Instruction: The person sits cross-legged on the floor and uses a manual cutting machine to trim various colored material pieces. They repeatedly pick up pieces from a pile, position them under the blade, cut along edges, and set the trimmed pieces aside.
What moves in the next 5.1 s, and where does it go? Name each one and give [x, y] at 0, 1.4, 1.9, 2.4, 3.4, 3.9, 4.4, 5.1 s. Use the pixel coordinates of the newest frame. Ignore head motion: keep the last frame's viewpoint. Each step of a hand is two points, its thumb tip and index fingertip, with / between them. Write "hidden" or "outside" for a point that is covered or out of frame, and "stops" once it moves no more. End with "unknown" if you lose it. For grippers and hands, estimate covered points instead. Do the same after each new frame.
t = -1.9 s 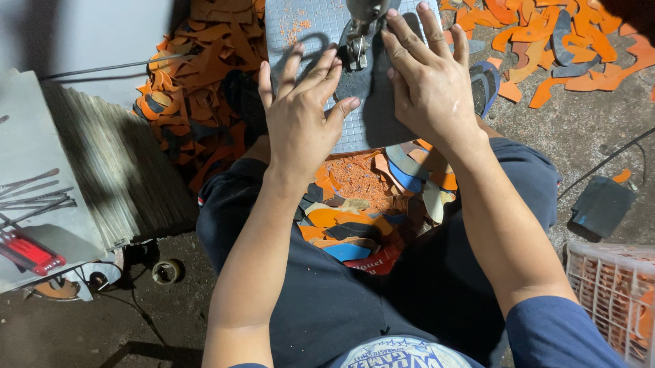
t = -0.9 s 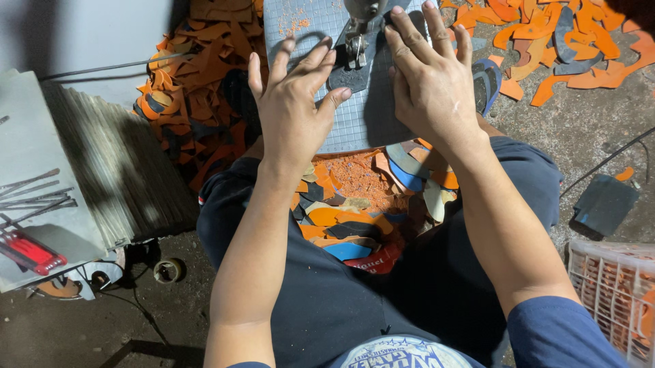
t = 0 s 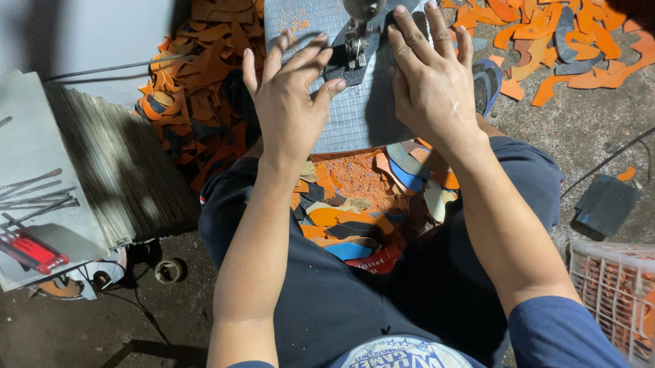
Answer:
dark gray curved piece: [368, 33] [374, 23] [377, 20] [377, 18] [405, 16] [417, 71] [426, 73] hidden
left hand: [345, 83]/[332, 59] [340, 68]/[324, 56] [339, 64]/[325, 50] [339, 57]/[324, 47] [300, 57]/[298, 50] [396, 118]/[400, 96] [293, 82]/[235, 54] [384, 134]/[373, 132]
right hand: [400, 71]/[396, 34] [399, 69]/[400, 26] [400, 68]/[400, 25] [400, 67]/[404, 27] [412, 70]/[420, 46] [435, 129]/[444, 93] [436, 127]/[451, 92] [479, 128]/[493, 120]

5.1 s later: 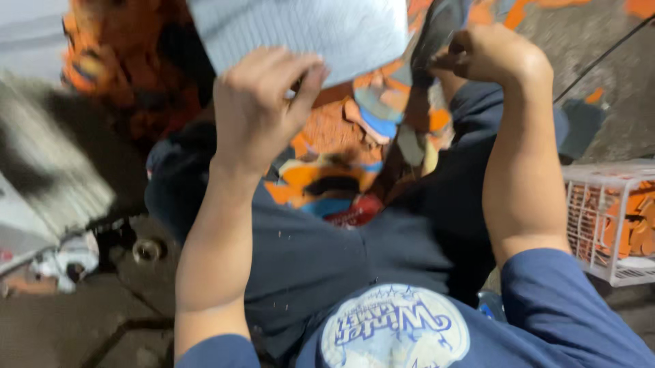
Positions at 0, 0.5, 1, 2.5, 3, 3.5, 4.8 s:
brown curved piece: hidden hidden hidden hidden [359, 123] [406, 45] [351, 35]
left hand: [328, 73]/[316, 72] [328, 94]/[316, 90] [303, 82]/[286, 79] [299, 69]/[289, 75] [296, 68]/[283, 84] [296, 77]/[305, 72] [331, 102]/[315, 75]
right hand: [442, 68]/[457, 58] [298, 116]/[289, 111] [292, 133]/[287, 128] [306, 162]/[308, 156] [375, 113]/[369, 112] [432, 104]/[443, 83] [366, 115]/[352, 121]

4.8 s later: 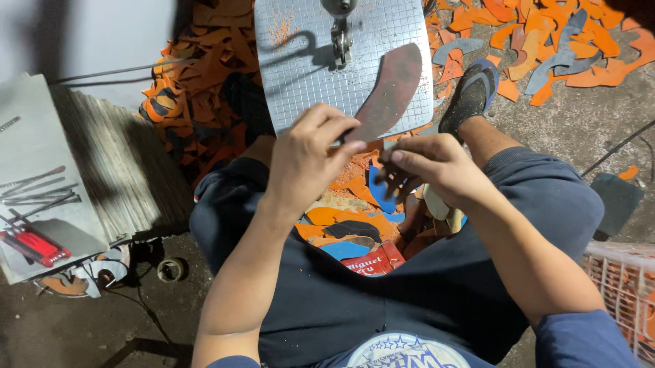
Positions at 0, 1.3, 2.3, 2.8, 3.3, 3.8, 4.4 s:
brown curved piece: [392, 94] [366, 99] [385, 116] [385, 116] [384, 117] [381, 115] [373, 113]
left hand: [367, 146]/[357, 123] [336, 123]/[322, 95] [335, 132]/[329, 148] [335, 132]/[329, 149] [336, 134]/[328, 151] [325, 130]/[329, 138] [316, 95]/[312, 87]
right hand: [397, 160]/[382, 163] [410, 97]/[418, 67] [446, 117]/[451, 143] [444, 117]/[448, 140] [442, 118]/[447, 142] [442, 116]/[445, 126] [433, 94]/[427, 91]

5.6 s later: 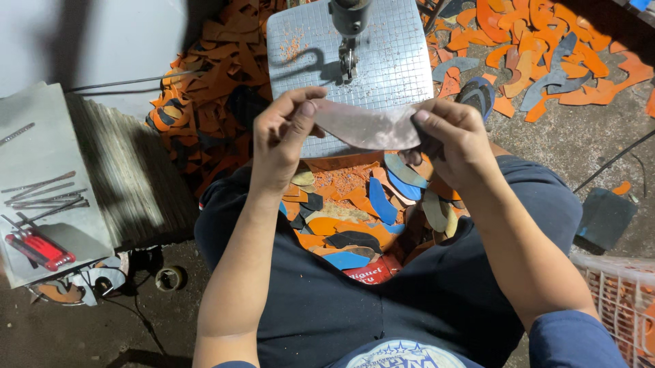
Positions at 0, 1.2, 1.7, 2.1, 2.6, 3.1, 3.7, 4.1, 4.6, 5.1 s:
brown curved piece: [370, 127] [381, 126] [358, 134] [360, 120] [363, 92] stops
left hand: [313, 109]/[324, 99] [274, 91]/[316, 102] [314, 108]/[326, 109] [321, 113]/[313, 103] [337, 118]/[324, 94] [339, 114]/[325, 94] [338, 112]/[324, 92] stops
right hand: [420, 114]/[405, 118] [373, 162]/[370, 161] [376, 167]/[383, 121] [390, 139]/[385, 94] [399, 102]/[398, 73] [391, 105]/[400, 78] [392, 101]/[401, 74] stops

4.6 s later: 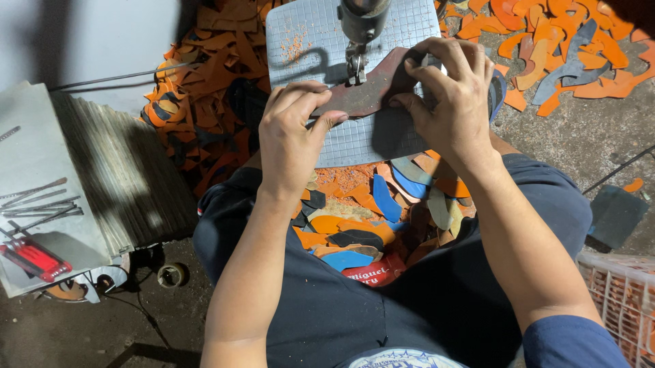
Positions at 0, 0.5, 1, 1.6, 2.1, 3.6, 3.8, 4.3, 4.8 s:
left hand: [344, 116]/[328, 96] [343, 115]/[329, 94] [346, 112]/[329, 91] [340, 104]/[326, 83] [338, 100]/[315, 83] [328, 87]/[300, 71] [328, 85]/[296, 71] [326, 78]/[292, 69] [323, 72]/[287, 62]
right hand: [401, 102]/[413, 77] [400, 102]/[415, 77] [400, 103]/[417, 79] [400, 104]/[418, 82] [400, 103]/[418, 84] [380, 109]/[414, 95] [379, 110]/[413, 97] [372, 108]/[410, 99] [366, 107]/[404, 101]

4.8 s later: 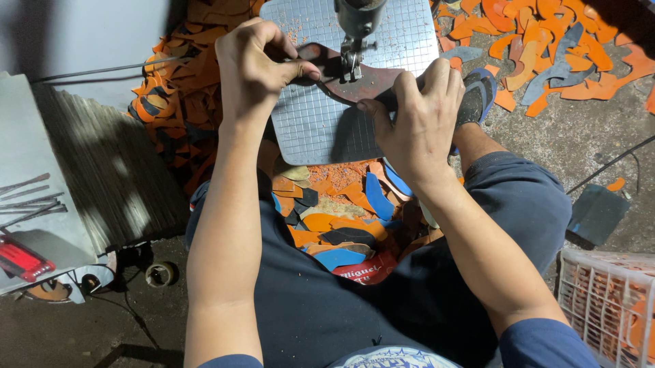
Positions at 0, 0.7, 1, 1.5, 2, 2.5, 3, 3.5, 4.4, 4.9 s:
left hand: [320, 67]/[283, 57] [368, 114]/[315, 69] [368, 111]/[318, 69] [369, 105]/[315, 59] [369, 101]/[314, 50] [363, 106]/[317, 46] [359, 103]/[323, 36] [349, 100]/[328, 33] [383, 124]/[328, 64] [381, 120]/[326, 65]
right hand: [362, 104]/[401, 98] [394, 106]/[406, 70] [392, 109]/[409, 75] [393, 111]/[406, 79] [379, 114]/[405, 81] [370, 112]/[404, 89] [360, 108]/[397, 98] [354, 109]/[391, 99] [410, 128]/[384, 96] [405, 127]/[380, 98]

